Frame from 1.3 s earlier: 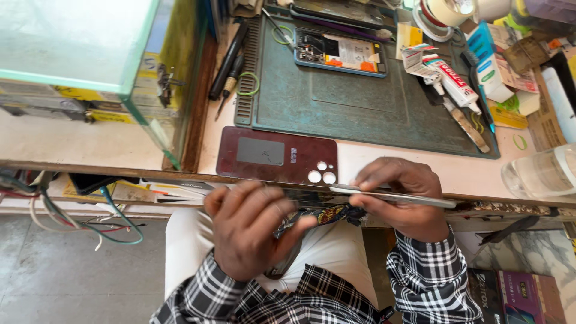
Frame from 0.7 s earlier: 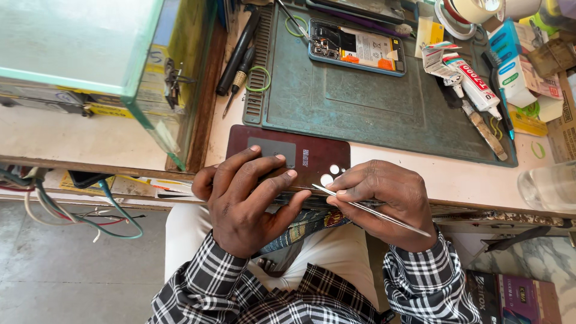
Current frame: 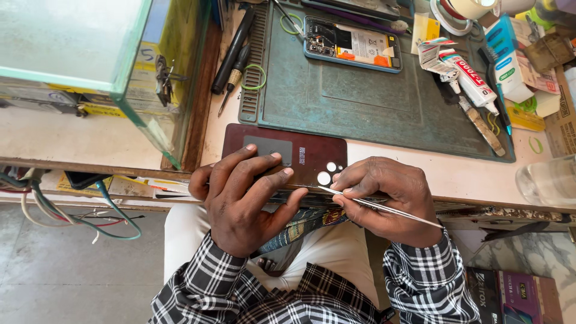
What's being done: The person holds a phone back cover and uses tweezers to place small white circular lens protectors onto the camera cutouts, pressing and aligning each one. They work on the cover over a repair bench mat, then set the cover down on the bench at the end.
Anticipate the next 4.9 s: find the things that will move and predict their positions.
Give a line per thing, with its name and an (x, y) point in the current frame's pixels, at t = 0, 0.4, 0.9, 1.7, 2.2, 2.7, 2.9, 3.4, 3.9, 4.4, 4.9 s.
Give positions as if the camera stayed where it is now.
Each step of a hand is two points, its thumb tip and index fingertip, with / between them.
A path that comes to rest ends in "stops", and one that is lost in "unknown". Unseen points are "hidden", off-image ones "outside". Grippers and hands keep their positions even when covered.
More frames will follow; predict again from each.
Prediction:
maroon phone back cover: (284, 156) (284, 155) (283, 156) (284, 156) (285, 156) (286, 158) (286, 158) (286, 155) (286, 158) (290, 161) (353, 87)
metal tweezers: (380, 206) (380, 205) (378, 203) (376, 203) (413, 189) (434, 172) (424, 178) (360, 201) (374, 200) (374, 198) (418, 125)
left hand: (300, 191)/(286, 174) (298, 190)/(287, 172) (299, 190)/(285, 172) (300, 190)/(287, 172) (299, 189)/(285, 172) (284, 203)/(252, 174) (274, 201)/(241, 175) (272, 203)/(266, 193) (258, 193)/(267, 181) (266, 195)/(281, 181) (310, 92)/(327, 73)
right hand: (336, 201)/(352, 197) (337, 202)/(352, 198) (336, 202)/(350, 197) (334, 201)/(345, 196) (371, 181)/(381, 176) (406, 161)/(403, 149) (387, 163)/(388, 152) (323, 203)/(330, 178) (331, 197)/(341, 181) (342, 172)/(349, 166) (388, 96)/(393, 88)

